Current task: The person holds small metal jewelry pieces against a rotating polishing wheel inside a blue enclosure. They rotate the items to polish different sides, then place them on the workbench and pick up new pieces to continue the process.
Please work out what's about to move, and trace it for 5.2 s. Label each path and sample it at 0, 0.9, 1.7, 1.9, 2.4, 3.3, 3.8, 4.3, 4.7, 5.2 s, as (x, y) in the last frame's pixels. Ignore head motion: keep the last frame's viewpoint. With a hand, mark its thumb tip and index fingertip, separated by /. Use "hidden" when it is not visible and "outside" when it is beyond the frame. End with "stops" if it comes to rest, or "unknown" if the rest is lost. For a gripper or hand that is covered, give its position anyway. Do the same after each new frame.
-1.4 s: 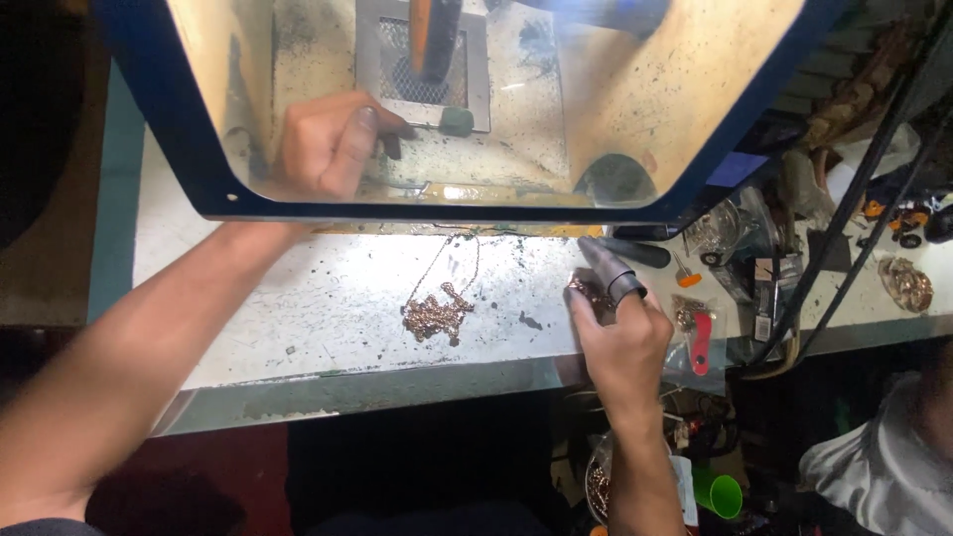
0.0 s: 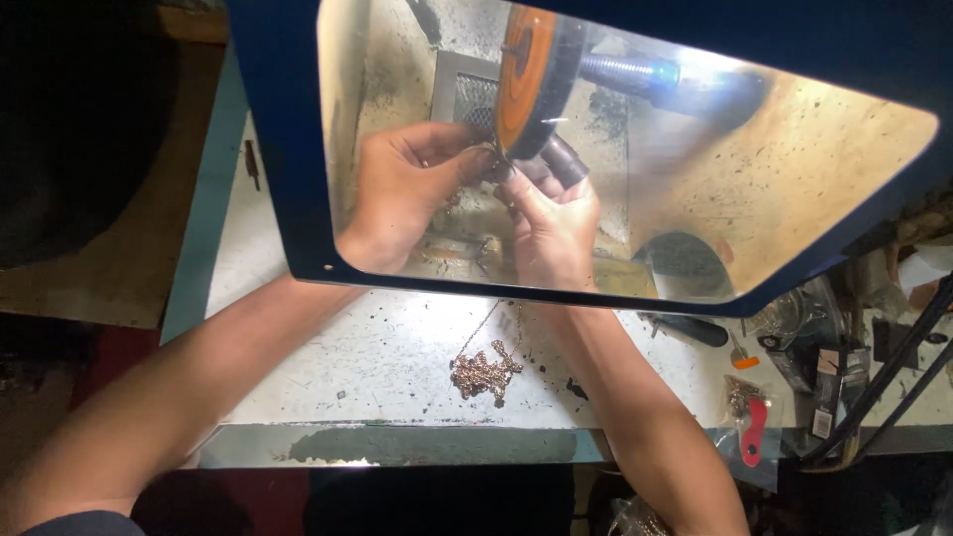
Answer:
chunky gold link chain bracelet: (497, 161) (507, 185) (511, 189) (515, 195) (509, 191) (504, 168) (520, 193) (515, 189) (513, 186) (502, 161)
left hand: (504, 152)/(493, 129) (493, 188)/(472, 137) (497, 200)/(498, 158) (503, 206)/(507, 177) (501, 197)/(486, 187) (509, 161)/(493, 143) (506, 197)/(483, 161) (505, 199)/(497, 172) (499, 191)/(488, 174) (500, 165)/(491, 161)
right hand: (482, 163)/(531, 120) (500, 204)/(563, 135) (534, 193)/(584, 139) (540, 196)/(591, 145) (521, 191)/(567, 139) (510, 173)/(537, 142) (493, 207)/(598, 138) (517, 194)/(599, 134) (503, 192)/(585, 133) (500, 174)/(563, 136)

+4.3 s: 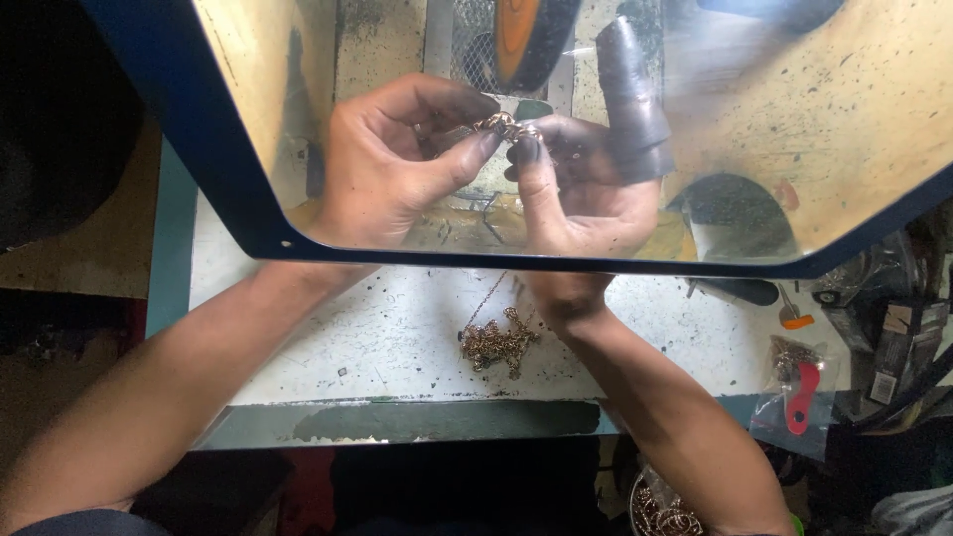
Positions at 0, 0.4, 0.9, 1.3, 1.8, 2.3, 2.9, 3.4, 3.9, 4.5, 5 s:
chunky gold link chain bracelet: (506, 128) (507, 124) (495, 91) (491, 90) (507, 130) (502, 111) (490, 95) (486, 88) (496, 119) (499, 98) (492, 86)
left hand: (500, 143)/(489, 107) (493, 134)/(480, 112) (494, 98)/(485, 94) (484, 101)/(467, 93) (495, 137)/(497, 103) (494, 121)/(479, 100) (502, 94)/(481, 78) (489, 112)/(461, 73) (490, 135)/(483, 89) (495, 102)/(483, 87) (485, 94)/(470, 78)
right hand: (516, 136)/(624, 45) (497, 134)/(604, 45) (496, 110)/(576, 53) (485, 113)/(574, 39) (534, 130)/(620, 53) (497, 134)/(604, 48) (491, 105)/(580, 41) (480, 112)/(588, 30) (518, 139)/(646, 56) (494, 116)/(582, 47) (481, 105)/(581, 26)

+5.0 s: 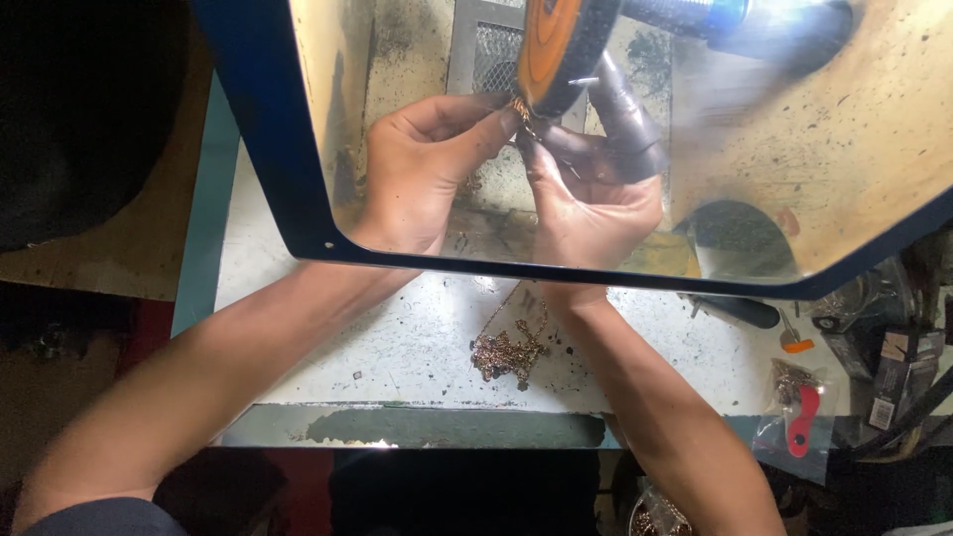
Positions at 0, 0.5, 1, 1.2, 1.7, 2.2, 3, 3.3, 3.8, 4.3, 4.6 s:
chunky gold link chain bracelet: (521, 113) (531, 137) (532, 134) (531, 124) (521, 118) (531, 140) (518, 122) (512, 134) (532, 164) (531, 151) (522, 145)
left hand: (515, 120)/(500, 105) (527, 157)/(517, 108) (525, 146)/(514, 131) (521, 127)/(514, 113) (516, 126)/(511, 106) (516, 160)/(508, 140) (518, 135)/(500, 118) (519, 151)/(507, 96) (533, 164)/(531, 121) (536, 135)/(516, 108) (528, 122)/(502, 101)
right hand: (511, 129)/(605, 64) (541, 168)/(644, 96) (531, 148)/(626, 88) (531, 130)/(604, 81) (521, 126)/(593, 79) (531, 160)/(616, 88) (536, 129)/(534, 102) (546, 140)/(585, 70) (558, 154)/(621, 71) (541, 135)/(596, 74) (533, 128)/(574, 77)

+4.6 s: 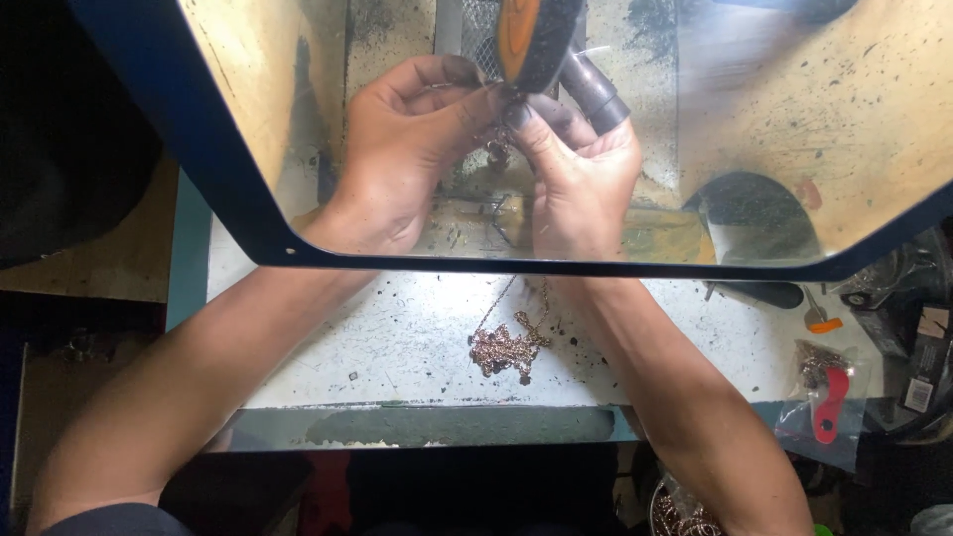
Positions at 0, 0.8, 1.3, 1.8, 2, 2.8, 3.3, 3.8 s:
chunky gold link chain bracelet: (502, 127) (500, 130) (500, 112) (504, 134) (507, 135) (505, 105) (500, 118) (507, 115)
left hand: (503, 101)/(477, 79) (504, 132)/(492, 99) (497, 103)/(484, 79) (503, 134)/(491, 105) (501, 131)/(485, 108) (495, 102)/(474, 84) (501, 131)/(485, 83) (501, 114)/(488, 106)
right hand: (509, 107)/(558, 46) (503, 141)/(597, 51) (513, 122)/(591, 53) (511, 131)/(589, 53) (509, 127)/(583, 47) (504, 113)/(578, 55) (512, 135)/(601, 45) (518, 130)/(596, 43)

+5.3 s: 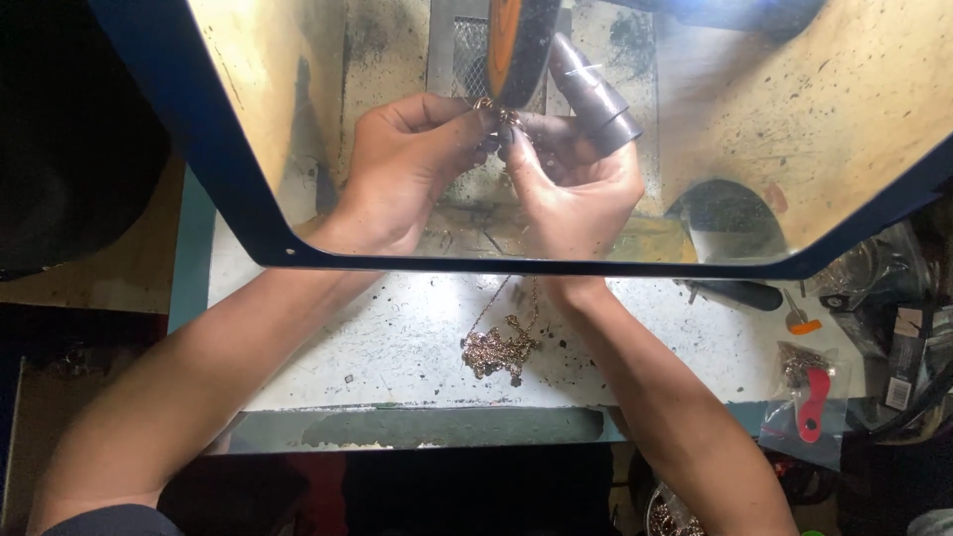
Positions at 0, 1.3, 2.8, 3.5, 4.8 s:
chunky gold link chain bracelet: (499, 122) (490, 111) (494, 123) (489, 120) (512, 106)
left hand: (494, 120)/(484, 118) (478, 120)/(473, 102) (497, 119)/(479, 99) (473, 118)/(471, 97) (489, 105)/(472, 89)
right hand: (494, 125)/(567, 51) (504, 128)/(561, 44) (510, 122)/(560, 59) (508, 130)/(548, 56) (518, 120)/(553, 73)

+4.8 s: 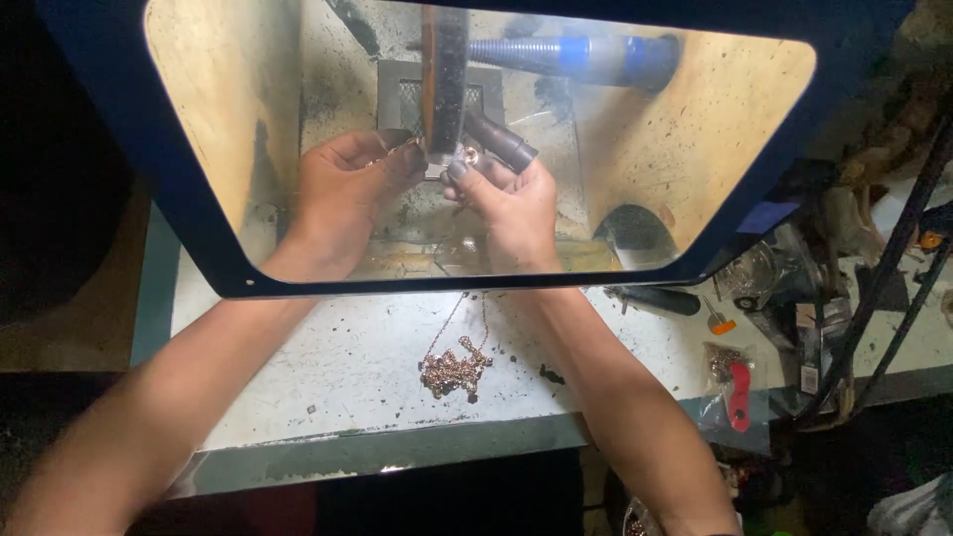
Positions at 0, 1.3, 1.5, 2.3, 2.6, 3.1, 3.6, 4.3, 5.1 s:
chunky gold link chain bracelet: (444, 153) (404, 176) (419, 170) (426, 168) (428, 168) (434, 181) (437, 190) (425, 187) (427, 167)
left hand: (424, 154)/(410, 141) (423, 189)/(407, 163) (427, 186)/(412, 172) (421, 161)/(407, 163) (423, 161)/(410, 158) (417, 186)/(402, 148) (414, 183)/(410, 153) (416, 188)/(410, 163) (419, 163)/(413, 163)
right hand: (448, 164)/(477, 126) (426, 178)/(473, 122) (437, 168)/(488, 98) (422, 153)/(478, 97) (426, 153)/(484, 95) (432, 187)/(500, 105) (429, 201)/(463, 143) (433, 177)/(439, 166) (417, 167)/(479, 98)

